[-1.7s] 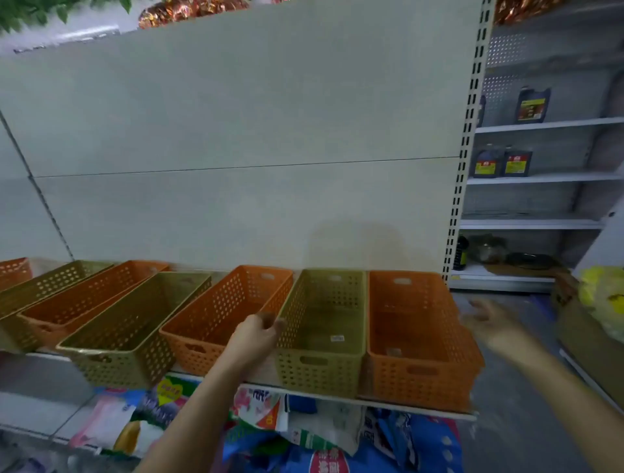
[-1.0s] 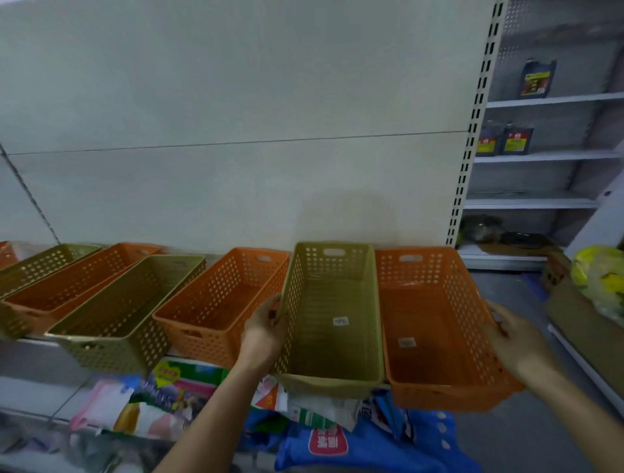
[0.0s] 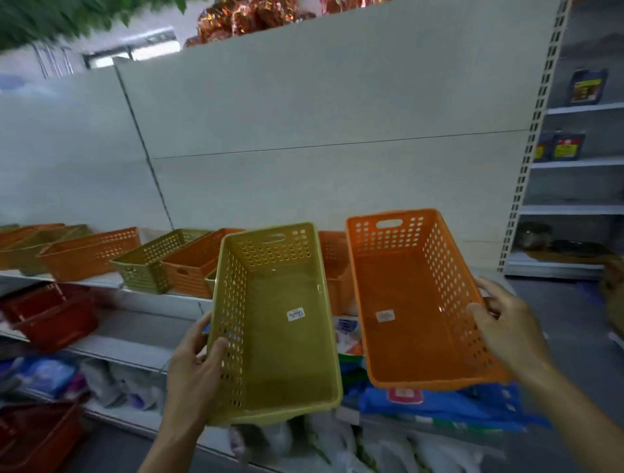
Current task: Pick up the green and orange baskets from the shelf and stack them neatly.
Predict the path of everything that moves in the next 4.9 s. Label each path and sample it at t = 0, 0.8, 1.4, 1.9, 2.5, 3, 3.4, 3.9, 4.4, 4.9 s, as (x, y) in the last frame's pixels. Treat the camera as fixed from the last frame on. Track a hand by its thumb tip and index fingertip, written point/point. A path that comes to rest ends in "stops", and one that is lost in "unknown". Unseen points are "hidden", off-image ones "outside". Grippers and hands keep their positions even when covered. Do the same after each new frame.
green plastic basket: (276, 322) (212, 221) (240, 224) (247, 248) (240, 280) stops
orange plastic basket: (421, 297) (331, 218) (338, 258) stops
orange plastic basket: (195, 261) (195, 261) (195, 261) (195, 261) (195, 261) (195, 261) (206, 269) (187, 242) (221, 211) (344, 219)
green plastic basket: (156, 259) (156, 259) (156, 259) (156, 259) (156, 259) (156, 259) (159, 269) (120, 249) (137, 218) (233, 208)
left hand: (217, 340)/(216, 308) (170, 229)/(170, 213) (208, 230)/(209, 216) (216, 251)/(224, 239) (144, 271)/(148, 257) (131, 268)/(137, 275) (115, 266)/(123, 260) (66, 267)/(66, 252) (84, 243)/(81, 224) (179, 233)/(177, 219)
right hand: (464, 298)/(460, 272) (348, 227)/(357, 214) (235, 271)/(230, 258) (235, 277)/(232, 268) (177, 274)/(183, 258) (165, 263)/(174, 272) (207, 263)/(211, 265) (178, 244)/(184, 237) (216, 222)/(217, 209) (345, 226)/(347, 219)

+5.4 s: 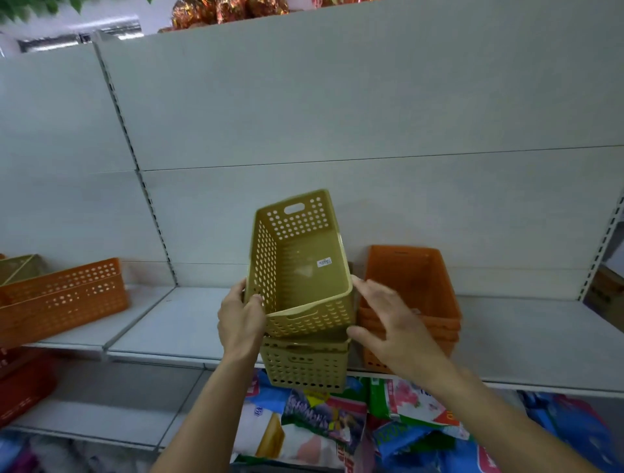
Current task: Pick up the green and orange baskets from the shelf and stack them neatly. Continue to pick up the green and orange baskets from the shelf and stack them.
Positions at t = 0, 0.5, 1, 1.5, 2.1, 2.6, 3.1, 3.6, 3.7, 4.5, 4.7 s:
green plastic basket: (300, 265) (311, 300) (310, 309) stops
orange plastic basket: (60, 300) (60, 300) (60, 300) (60, 300) (71, 299) (76, 314) (72, 344) (126, 396) (151, 421) (442, 315) (464, 267)
green plastic basket: (19, 267) (19, 267) (19, 267) (19, 267) (19, 267) outside outside (42, 342) (71, 349) (284, 238) (309, 227)
left hand: (255, 298)/(258, 282) (277, 307)/(284, 302) (124, 406)/(131, 380) outside outside outside outside outside outside (200, 270)/(207, 242) (236, 256)/(240, 232)
right hand: (353, 324)/(353, 274) (331, 339)/(326, 311) (167, 411)/(168, 386) outside (7, 286)/(72, 283) (31, 312)/(49, 298) outside outside outside (398, 401)/(372, 346) (442, 320)/(458, 272)

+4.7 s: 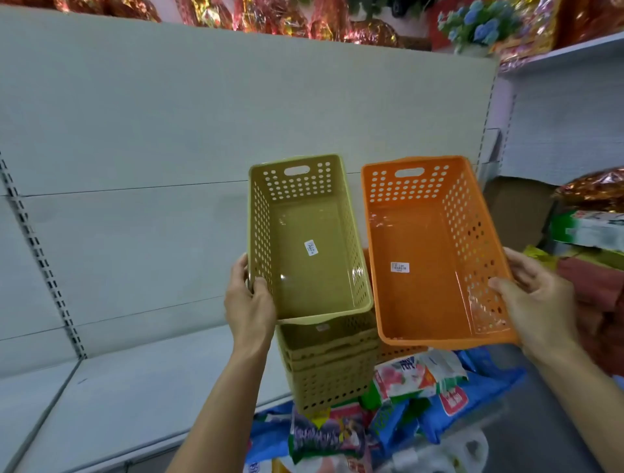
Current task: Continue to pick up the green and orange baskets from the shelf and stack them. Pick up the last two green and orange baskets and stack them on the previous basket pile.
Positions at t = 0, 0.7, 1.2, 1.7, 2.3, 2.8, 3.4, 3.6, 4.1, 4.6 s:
orange plastic basket: (436, 252) (399, 225) (391, 260) (380, 275) stops
green plastic basket: (308, 239) (311, 295) stops
left hand: (256, 280)/(252, 253) (319, 291)/(304, 281) (364, 343)/(347, 313) (358, 328)/(336, 310) outside outside unknown
right hand: (493, 282)/(499, 243) (446, 239)/(444, 221) (408, 289)/(398, 285) (408, 305)/(394, 290) outside/(255, 454) outside outside outside outside outside

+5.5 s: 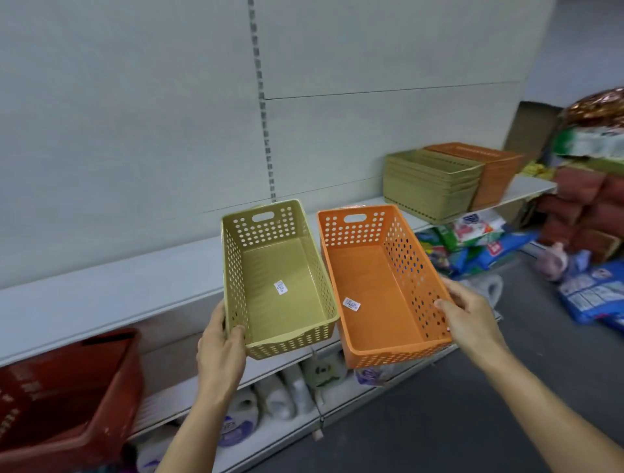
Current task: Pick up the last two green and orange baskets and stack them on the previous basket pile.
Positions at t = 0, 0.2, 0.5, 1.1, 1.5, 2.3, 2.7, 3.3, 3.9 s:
green plastic basket: (432, 205) (432, 205) (432, 205) (432, 205) (432, 205) (432, 205) (432, 205) (436, 201) (464, 130)
green plastic basket: (426, 203) (426, 203) (426, 203) (426, 203) (426, 203) (426, 203) (426, 203) (445, 209) (470, 145)
green plastic basket: (431, 199) (431, 199) (431, 199) (431, 199) (431, 199) (431, 199) (431, 199) (435, 196) (463, 123)
green plastic basket: (432, 166) (432, 166) (432, 166) (432, 166) (432, 166) (432, 166) (432, 166) (448, 179) (477, 109)
orange plastic basket: (383, 283) (421, 258) (450, 200) (510, 117) (547, 102) (475, 152) (491, 144) stops
green plastic basket: (278, 278) (320, 252) (360, 196) (431, 121) (453, 134) (454, 153) (458, 151) (457, 147) (492, 82)
left hand: (243, 330)/(250, 298) (289, 294)/(295, 268) (333, 235)/(340, 212) (410, 157)/(425, 138) (447, 154)/(442, 144) (464, 163)/(455, 170) (456, 161)/(424, 167) (453, 159)/(445, 155) (478, 110)/(479, 94)
right hand: (441, 301)/(427, 275) (477, 276)/(465, 252) (497, 217)/(489, 196) (548, 134)/(548, 118) (580, 118)/(580, 105) (508, 147)/(496, 146) (501, 159)/(487, 158) (478, 162)/(480, 149) (502, 110)/(526, 81)

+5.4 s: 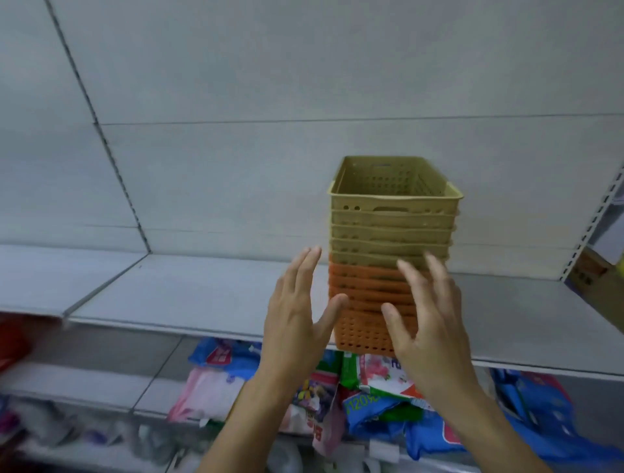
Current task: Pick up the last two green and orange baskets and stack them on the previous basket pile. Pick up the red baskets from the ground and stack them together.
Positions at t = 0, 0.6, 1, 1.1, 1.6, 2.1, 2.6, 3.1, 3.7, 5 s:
red shopping basket: (14, 341) (14, 341) (14, 341) (14, 341) (14, 341) outside (6, 365) outside outside outside
left hand: (338, 299)/(311, 252) outside outside outside outside outside outside outside outside outside
right hand: (378, 307)/(392, 264) (94, 470)/(100, 439) outside outside outside outside outside outside outside outside

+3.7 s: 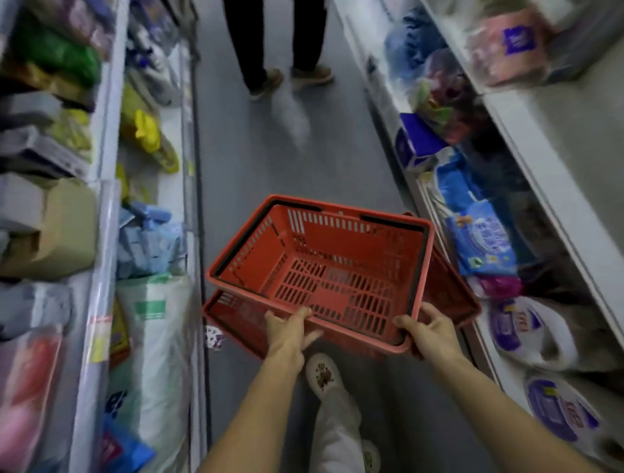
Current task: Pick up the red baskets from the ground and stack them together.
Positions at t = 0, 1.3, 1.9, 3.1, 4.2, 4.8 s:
red shopping basket: (322, 273) (266, 289) (244, 300) stops
red shopping basket: (450, 288) (450, 288) (439, 287) (504, 360) (242, 262) (268, 278)
left hand: (309, 312)/(280, 309) (312, 303)/(297, 307) (397, 318)/(380, 310) (397, 350)/(374, 333) (285, 319)/(279, 324) (301, 315)/(298, 328)
right hand: (399, 325)/(400, 313) (348, 261)/(342, 250) (445, 323)/(463, 312) (444, 343)/(454, 310) (307, 237)/(301, 230) (325, 254)/(322, 250)

